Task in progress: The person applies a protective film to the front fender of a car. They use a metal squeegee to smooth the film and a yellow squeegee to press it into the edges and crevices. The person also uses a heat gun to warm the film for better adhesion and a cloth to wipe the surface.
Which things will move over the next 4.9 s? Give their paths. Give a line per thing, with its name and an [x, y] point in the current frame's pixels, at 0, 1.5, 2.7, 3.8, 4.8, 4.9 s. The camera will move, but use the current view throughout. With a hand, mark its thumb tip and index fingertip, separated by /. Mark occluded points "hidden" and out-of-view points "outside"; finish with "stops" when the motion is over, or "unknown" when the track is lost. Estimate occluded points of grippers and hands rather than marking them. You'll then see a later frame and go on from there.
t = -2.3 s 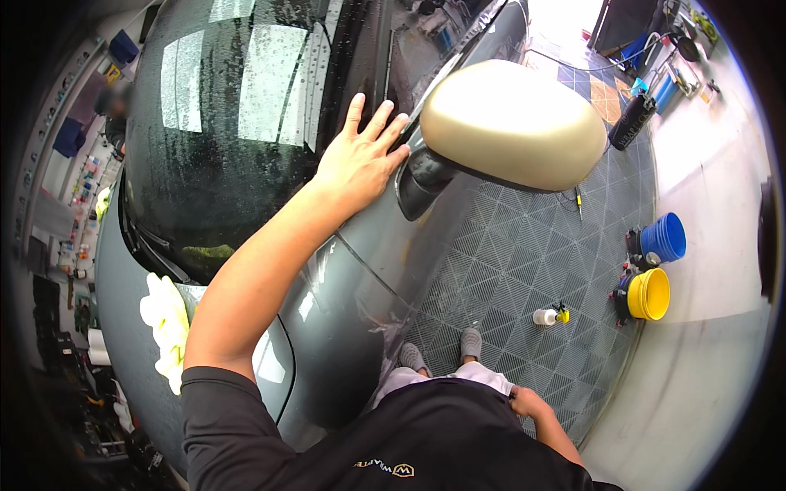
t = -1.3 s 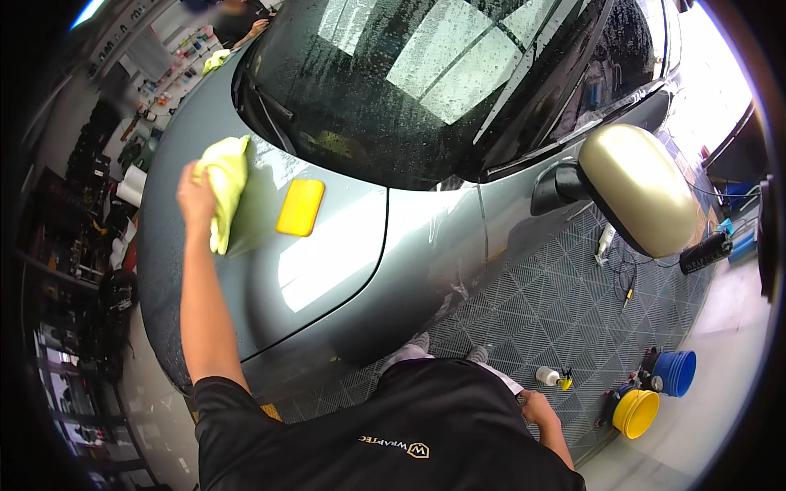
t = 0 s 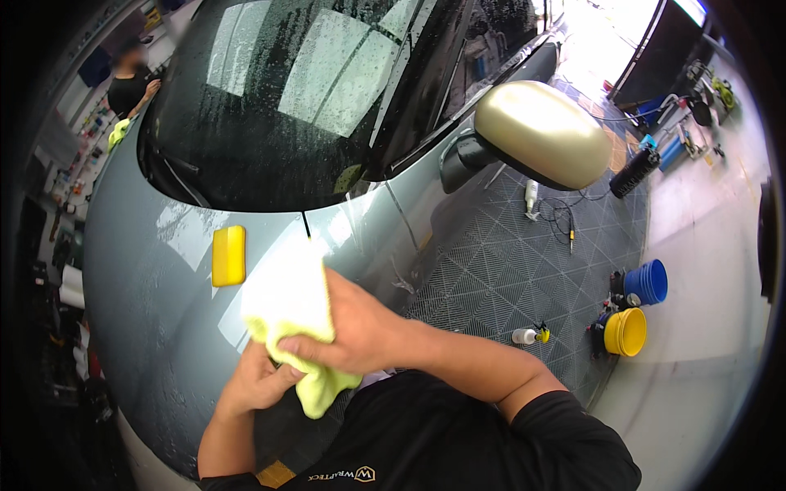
yellow-green microfiber cloth: [292, 313] [445, 255] [415, 215] [286, 254] [220, 228] [362, 164]
yellow squeegee: [228, 255] [228, 255] [228, 255] [149, 312] [442, 198] [471, 230]
left hand: [301, 363]/[291, 313] [404, 226]/[419, 202] [225, 238]/[215, 209] [140, 292]/[131, 301] [159, 207]/[188, 191] [335, 224]/[323, 186]
right hand: [281, 344]/[277, 289] [460, 228]/[461, 215] [420, 219]/[411, 198] [284, 305]/[277, 259] [439, 214]/[443, 195] [459, 237]/[462, 225]

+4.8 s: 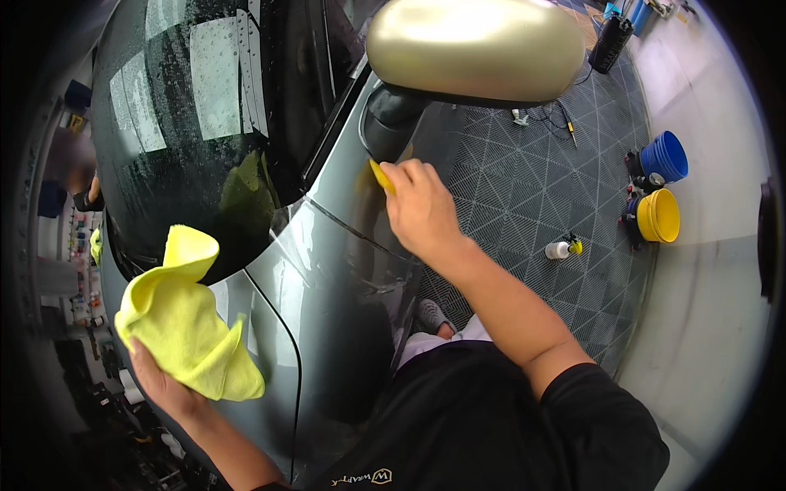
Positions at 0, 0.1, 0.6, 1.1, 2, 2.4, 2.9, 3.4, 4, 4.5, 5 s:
yellow-green microfiber cloth: [184, 325] [240, 223] [421, 174] [440, 212] [442, 214] [452, 64] [413, 29] [476, 68] outside [377, 29] outside
yellow squeegee: [383, 177] [440, 192] [564, 258] [542, 195] [546, 126] [529, 16] outside outside [360, 38] outside outside
left hand: [131, 340]/[145, 307] [254, 295]/[229, 257] [413, 194]/[408, 171] [423, 266]/[422, 241] [436, 189]/[422, 175] [446, 101]/[432, 89] [409, 69]/[385, 70] [480, 117]/[467, 129] [259, 321]/[252, 319] [384, 44]/[390, 76] [207, 305]/[215, 268]
right hand: [391, 193]/[386, 169] [428, 206]/[427, 188] [560, 257]/[559, 250] [535, 208]/[531, 194] [542, 134]/[537, 126] [538, 29]/[524, 26] outside outside [379, 60]/[374, 62] outside outside

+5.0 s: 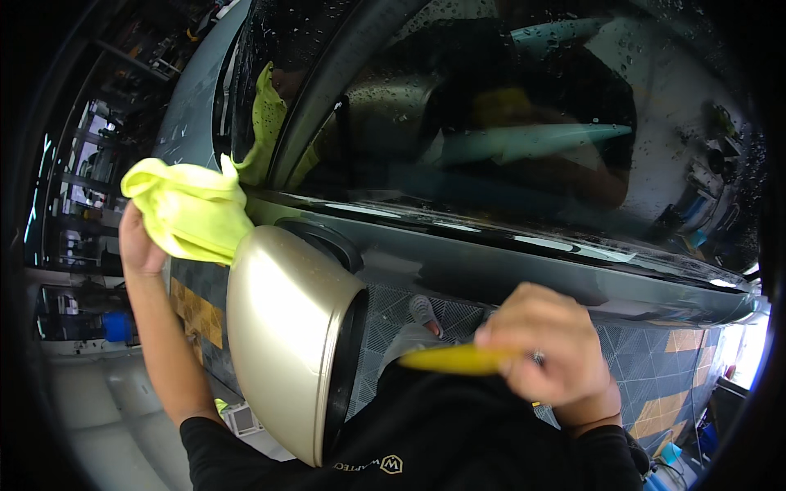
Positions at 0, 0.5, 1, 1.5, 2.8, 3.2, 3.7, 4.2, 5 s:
yellow-green microfiber cloth: [190, 211] [197, 166] [202, 175] stops
yellow squeegee: [461, 358] [415, 465] [493, 476] [493, 476] [612, 324] [602, 312] [543, 305] [450, 256] [388, 249]
left hand: [139, 191]/[160, 175] [158, 132]/[167, 124] [332, 324]/[325, 312] [414, 245]/[389, 219] [585, 249]/[582, 245] [574, 258]/[567, 250] [452, 236]/[451, 230] [362, 223]/[360, 219] [291, 390]/[256, 295]
right hand: [497, 363]/[479, 337] [478, 455]/[489, 438] [554, 397]/[553, 393] [572, 405]/[575, 401] [602, 319]/[610, 300] [594, 312]/[601, 287] [551, 307]/[557, 282] [458, 295]/[458, 272] [424, 279]/[418, 255]

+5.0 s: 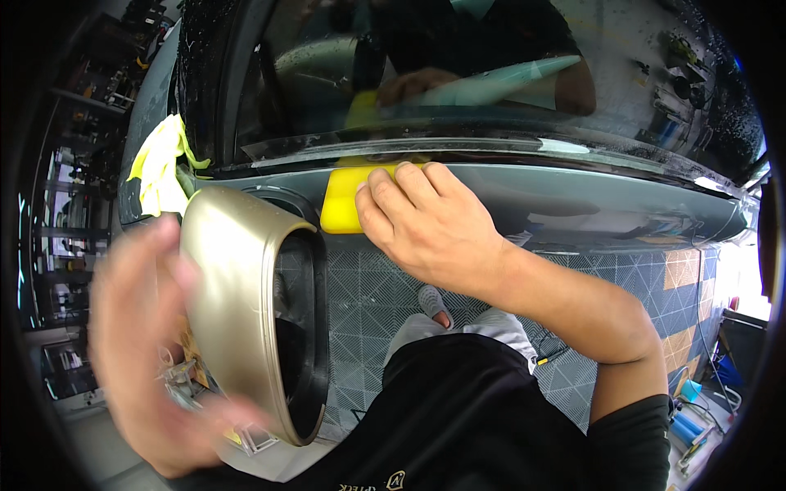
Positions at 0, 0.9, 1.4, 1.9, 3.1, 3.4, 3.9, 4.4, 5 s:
yellow squeegee: [356, 199] [320, 194] [334, 197] [398, 213] [393, 198] [528, 222] [559, 210] [722, 238] [744, 243]
gold side mirror: [252, 307] [246, 292] [247, 299] [241, 310] stops
left hand: [247, 342]/[199, 223] [245, 396]/[217, 340] [278, 417]/[222, 354] [351, 216]/[311, 185] [357, 190]/[330, 160] [350, 191]/[324, 161] [460, 203]/[452, 169] [442, 187]/[428, 159] [437, 181]/[416, 154]
right hand: [396, 217]/[384, 189] [347, 223]/[329, 194] [359, 225]/[340, 194] [437, 243]/[417, 207] [436, 211]/[424, 174] [552, 217]/[553, 180] [560, 228]/[563, 192] [692, 228]/[699, 203] [714, 226]/[719, 210]

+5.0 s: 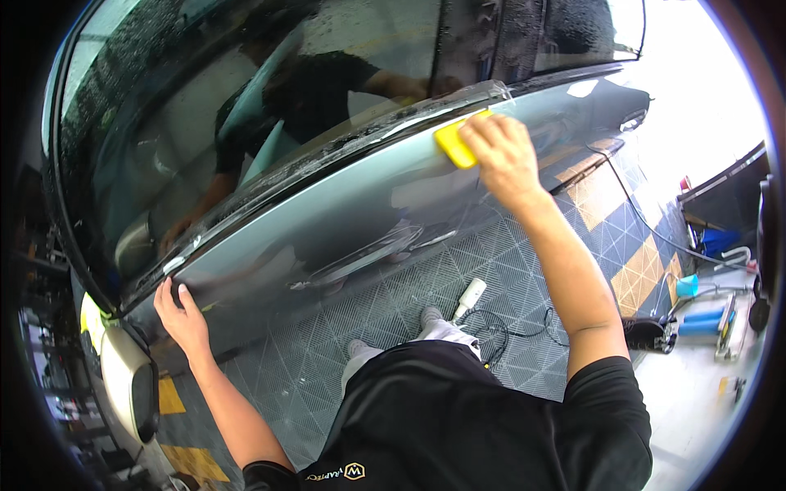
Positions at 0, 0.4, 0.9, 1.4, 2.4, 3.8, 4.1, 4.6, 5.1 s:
yellow squeegee: [459, 141] [375, 184] [343, 208] [257, 261] [279, 371] [361, 409] hidden hidden hidden
slim metal utility knife: hidden hidden hidden hidden hidden hidden hidden [308, 254] [162, 300]
left hand: [181, 286]/[168, 276] [216, 313]/[202, 302] [280, 357]/[274, 347] [279, 362]/[274, 351] [287, 368]/[274, 349] [354, 399]/[361, 394] [347, 409]/[350, 409] [186, 349]/[176, 334] [113, 310]/[118, 305]
right hand: [481, 151]/[469, 130] [401, 193]/[381, 171] [368, 199]/[344, 180] [274, 255]/[255, 244] [315, 385]/[304, 366] [478, 322]/[482, 318] [490, 343]/[491, 333] [328, 274]/[332, 268] [187, 297]/[169, 290]

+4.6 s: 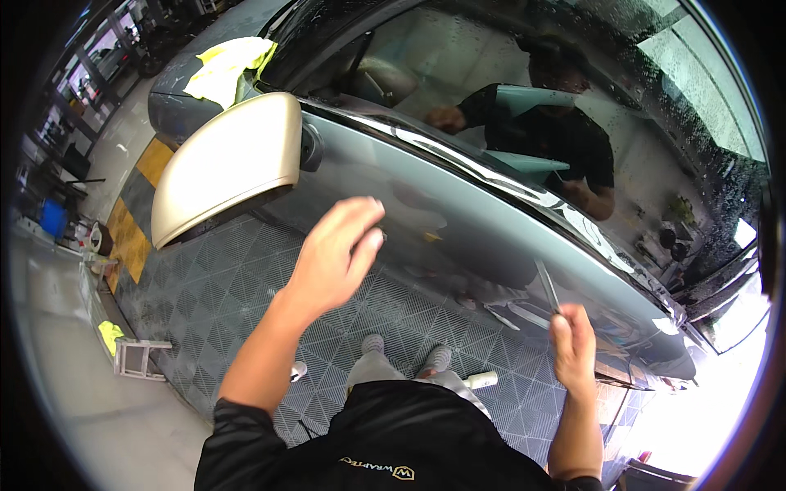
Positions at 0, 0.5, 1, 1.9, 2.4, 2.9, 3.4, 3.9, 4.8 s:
slim metal utility knife: [549, 290] [386, 167] [357, 149] [371, 135] [347, 130] hidden hidden hidden [365, 141]
left hand: [370, 240]/[373, 213] [303, 99]/[305, 100] [286, 99]/[283, 112] [175, 113]/[189, 104] [352, 286]/[355, 278] [338, 325]/[340, 318] [350, 328]/[352, 324] [360, 339]/[362, 333] [352, 286]/[350, 269]
right hand: [555, 319]/[550, 314] [423, 200]/[416, 173] [386, 182]/[379, 152] [409, 177]/[402, 144] [375, 158]/[372, 137] [362, 158]/[361, 147] [357, 154]/[357, 147] [363, 161]/[364, 154] [408, 174]/[391, 149]

